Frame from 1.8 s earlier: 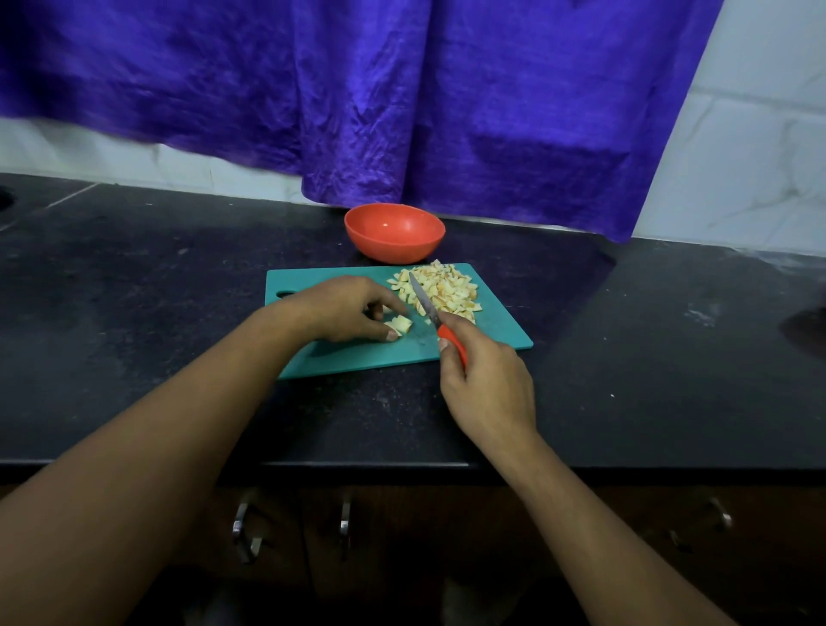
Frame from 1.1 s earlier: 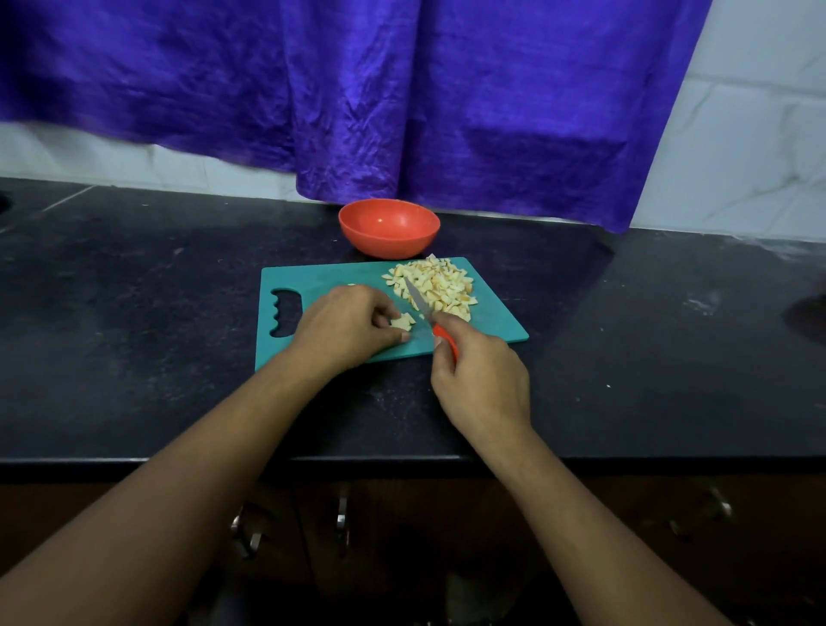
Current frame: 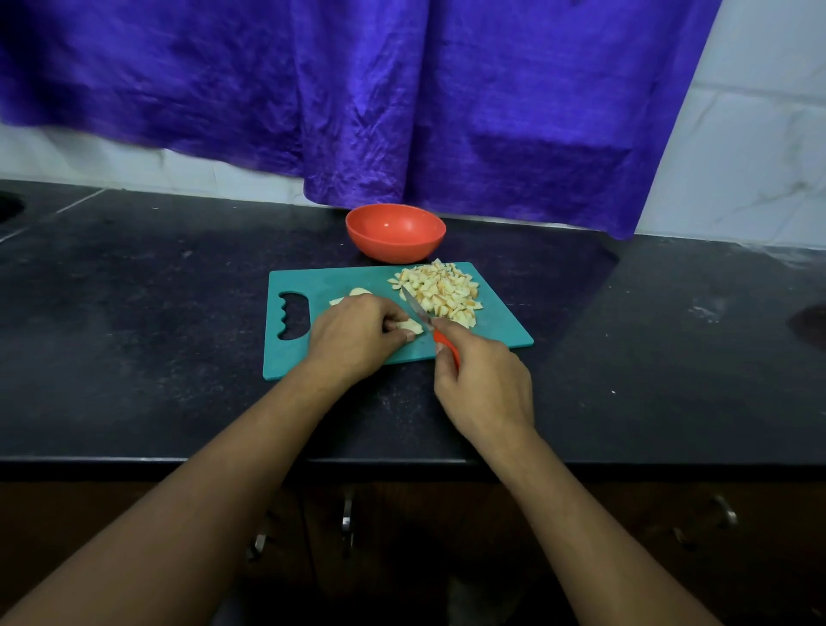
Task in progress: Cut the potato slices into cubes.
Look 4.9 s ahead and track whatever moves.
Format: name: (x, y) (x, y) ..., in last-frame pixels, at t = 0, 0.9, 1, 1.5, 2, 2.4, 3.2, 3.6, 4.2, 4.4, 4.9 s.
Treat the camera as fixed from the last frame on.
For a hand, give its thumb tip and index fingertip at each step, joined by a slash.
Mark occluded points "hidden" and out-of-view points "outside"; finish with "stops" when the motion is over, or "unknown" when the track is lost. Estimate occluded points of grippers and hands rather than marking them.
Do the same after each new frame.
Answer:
small knife with orange handle: (431, 328) (432, 327) (426, 332) (415, 331) (429, 333) (419, 335) (425, 338) (414, 339) (428, 335) (427, 335) (437, 330)
left hand: (413, 325)/(406, 309) (415, 320)/(406, 312) (413, 321)/(406, 313) (409, 326)/(402, 319) (404, 321)/(399, 316) (400, 323)/(400, 319) (399, 324)/(397, 323) (397, 324)/(397, 324) (399, 323)/(394, 325) (413, 320)/(405, 316) (406, 316)/(403, 317)
right hand: (439, 336)/(436, 304) (439, 339)/(433, 308) (434, 340)/(428, 308) (425, 345)/(417, 314) (439, 345)/(431, 315) (426, 347)/(419, 312) (430, 345)/(423, 312) (422, 350)/(413, 317) (436, 347)/(427, 317) (437, 348)/(427, 317) (448, 345)/(438, 313)

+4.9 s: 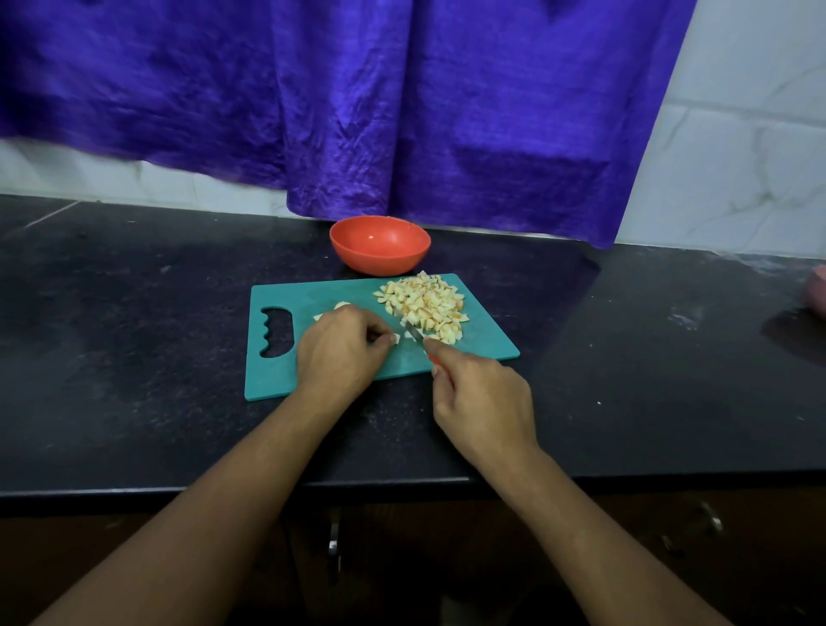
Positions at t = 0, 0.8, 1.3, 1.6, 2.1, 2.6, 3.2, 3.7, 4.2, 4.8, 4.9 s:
small knife with orange handle: (423, 345) (436, 336) (426, 339) (427, 342) (434, 341) (408, 349) (387, 346) (391, 351) (416, 349) (389, 350) (388, 349)
potato slice: (369, 318) (369, 318) (369, 318) (370, 319) (376, 338) stops
left hand: (392, 331)/(389, 332) (360, 322)/(367, 317) (357, 310)/(361, 302) (377, 320)/(371, 304) (383, 336)/(373, 330) (363, 332)/(364, 332) (362, 333)/(366, 328) (358, 335)/(361, 330) (356, 329)/(361, 315) stops
right hand: (435, 360)/(424, 328) (454, 343)/(437, 316) (443, 355)/(427, 328) (443, 355)/(429, 328) (447, 349)/(434, 320) (417, 357)/(406, 322) (404, 365)/(392, 330) (402, 364)/(392, 334) (423, 358)/(415, 325) (396, 361)/(387, 329) (394, 361)/(383, 331)

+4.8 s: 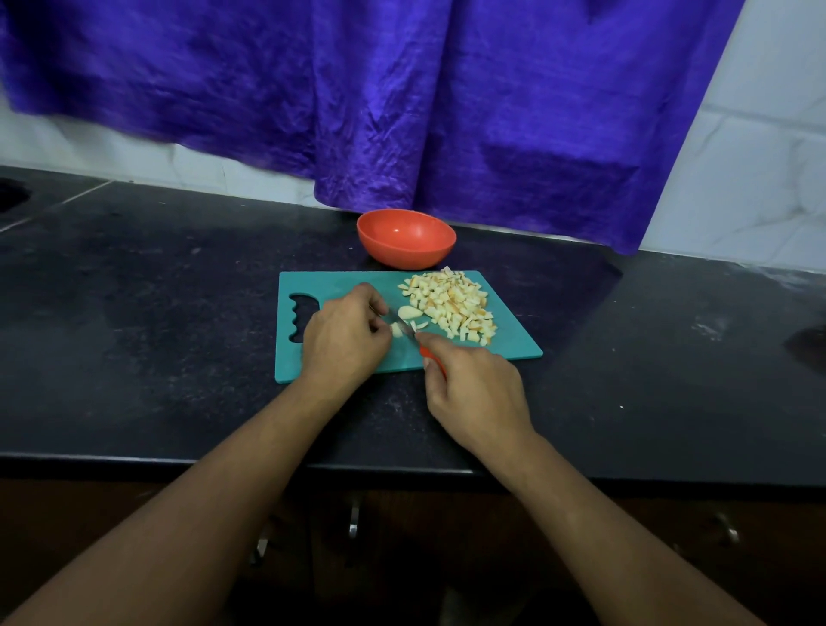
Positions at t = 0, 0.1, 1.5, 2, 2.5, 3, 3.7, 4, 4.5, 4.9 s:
small knife with orange handle: (417, 342) (415, 342) (431, 341) (457, 326) (456, 327) (441, 335) (440, 337) (417, 341) (440, 330) (442, 331)
potato slice: (396, 329) (397, 329) (408, 327) (408, 327) (408, 327) (417, 325) (420, 324) (416, 323) hidden hidden
left hand: (382, 322)/(386, 310) (381, 321)/(385, 311) (385, 324)/(385, 320) (415, 307)/(412, 306) (395, 324)/(423, 312) (412, 320)/(411, 319) (410, 316)/(406, 318) (382, 296)/(391, 289) (372, 293)/(374, 272) (390, 306)/(385, 292)
right hand: (423, 353)/(415, 322) (422, 354)/(411, 323) (441, 350)/(433, 321) (463, 335)/(462, 309) (462, 335)/(463, 309) (451, 345)/(443, 312) (452, 346)/(443, 317) (432, 353)/(419, 324) (449, 341)/(443, 311) (449, 339)/(447, 309)

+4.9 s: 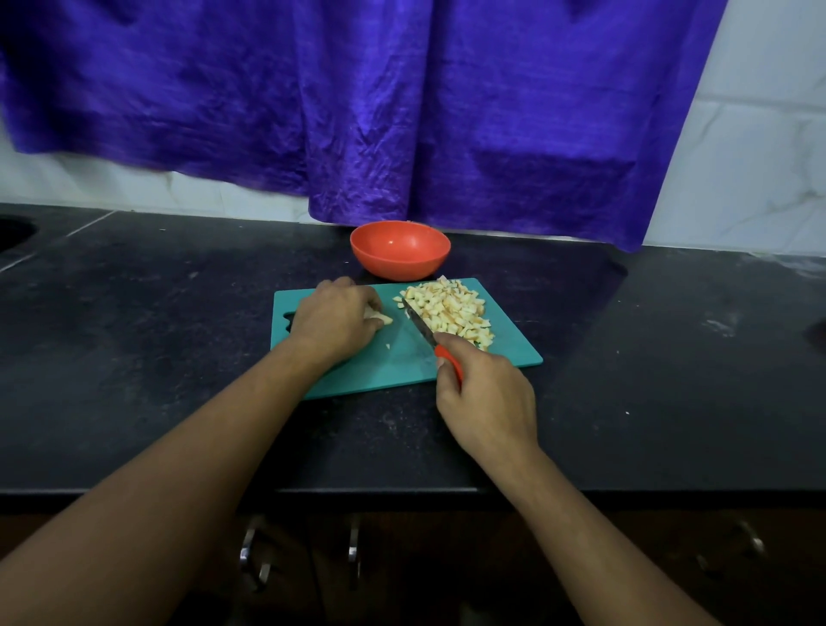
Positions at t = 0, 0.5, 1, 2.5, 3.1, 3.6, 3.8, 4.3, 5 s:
small knife with orange handle: (434, 343) (436, 341) (430, 347) (422, 347) (396, 342) (396, 352) (407, 350) (396, 351) (411, 349)
potato slice: (379, 318) (400, 335) (401, 329) (388, 344) stops
left hand: (384, 320)/(379, 305) (387, 336)/(395, 321) (397, 319)/(395, 317) (393, 338)/(381, 327) (382, 337)/(381, 335) (377, 341)/(378, 338) (376, 340)/(379, 340) (374, 344)/(378, 346) (372, 345)/(374, 340)
right hand: (441, 351)/(438, 320) (444, 350)/(443, 317) (438, 356)/(433, 329) (430, 358)/(425, 323) (408, 360)/(397, 326) (410, 369)/(396, 337) (417, 363)/(405, 330) (410, 369)/(396, 335) (424, 357)/(411, 333)

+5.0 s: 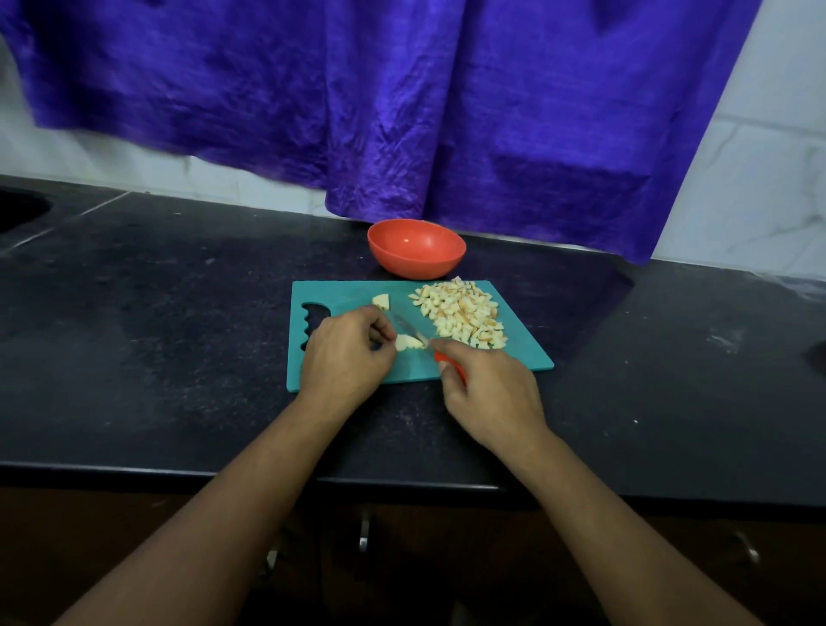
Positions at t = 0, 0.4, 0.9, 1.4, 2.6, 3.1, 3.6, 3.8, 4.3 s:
small knife with orange handle: (430, 347) (446, 350) (440, 346) (445, 350) (431, 346) (434, 357) (424, 346) (422, 349) (446, 345)
left hand: (390, 341)/(393, 337) (389, 345)/(397, 322) (396, 344)/(400, 326) (408, 356)/(418, 330) (417, 339)/(412, 334) (416, 338)/(415, 333) (410, 341)/(404, 313) (403, 339)/(403, 317) (391, 329)/(395, 315)
right hand: (442, 356)/(429, 332) (458, 361)/(448, 331) (450, 351)/(437, 326) (455, 355)/(447, 326) (435, 353)/(427, 318) (446, 367)/(435, 337) (434, 358)/(423, 325) (433, 361)/(421, 326) (451, 354)/(445, 323)

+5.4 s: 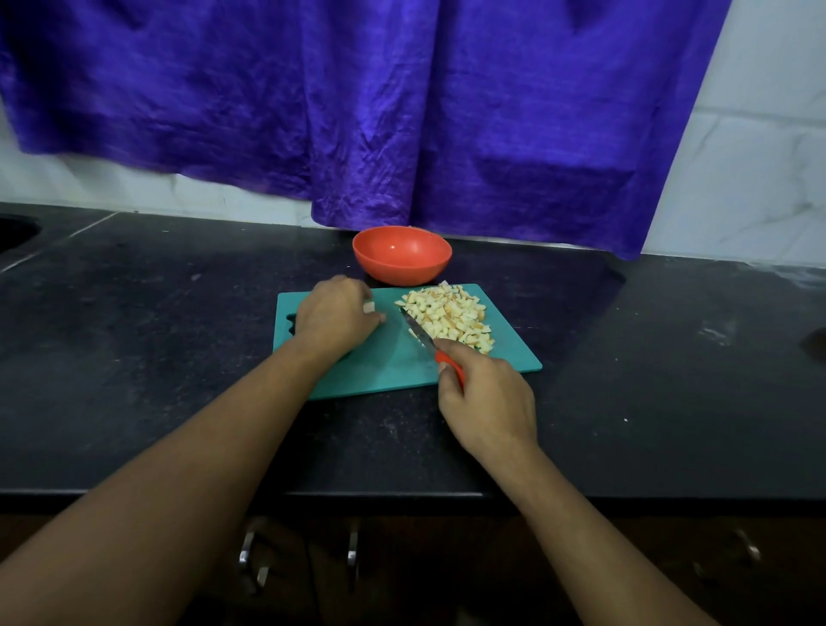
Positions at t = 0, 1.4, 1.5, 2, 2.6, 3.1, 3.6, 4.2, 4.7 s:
small knife with orange handle: (434, 350) (402, 349) (397, 349) (394, 354) (391, 360) (386, 360) (412, 354) (434, 342) (425, 349)
potato slice wedge: (369, 307) (391, 351) stops
left hand: (383, 313)/(368, 292) (379, 348)/(382, 342) (377, 347)/(382, 343) (375, 347)/(379, 346) (373, 347)/(377, 349) (367, 353)/(375, 350) (369, 346)/(370, 346) (369, 350)/(414, 348) (395, 353)/(394, 337)
right hand: (445, 357)/(437, 326) (413, 365)/(403, 328) (409, 367)/(398, 333) (408, 374)/(395, 340) (403, 375)/(390, 343) (400, 378)/(386, 346) (419, 363)/(413, 328) (439, 351)/(437, 327) (430, 356)/(426, 330)

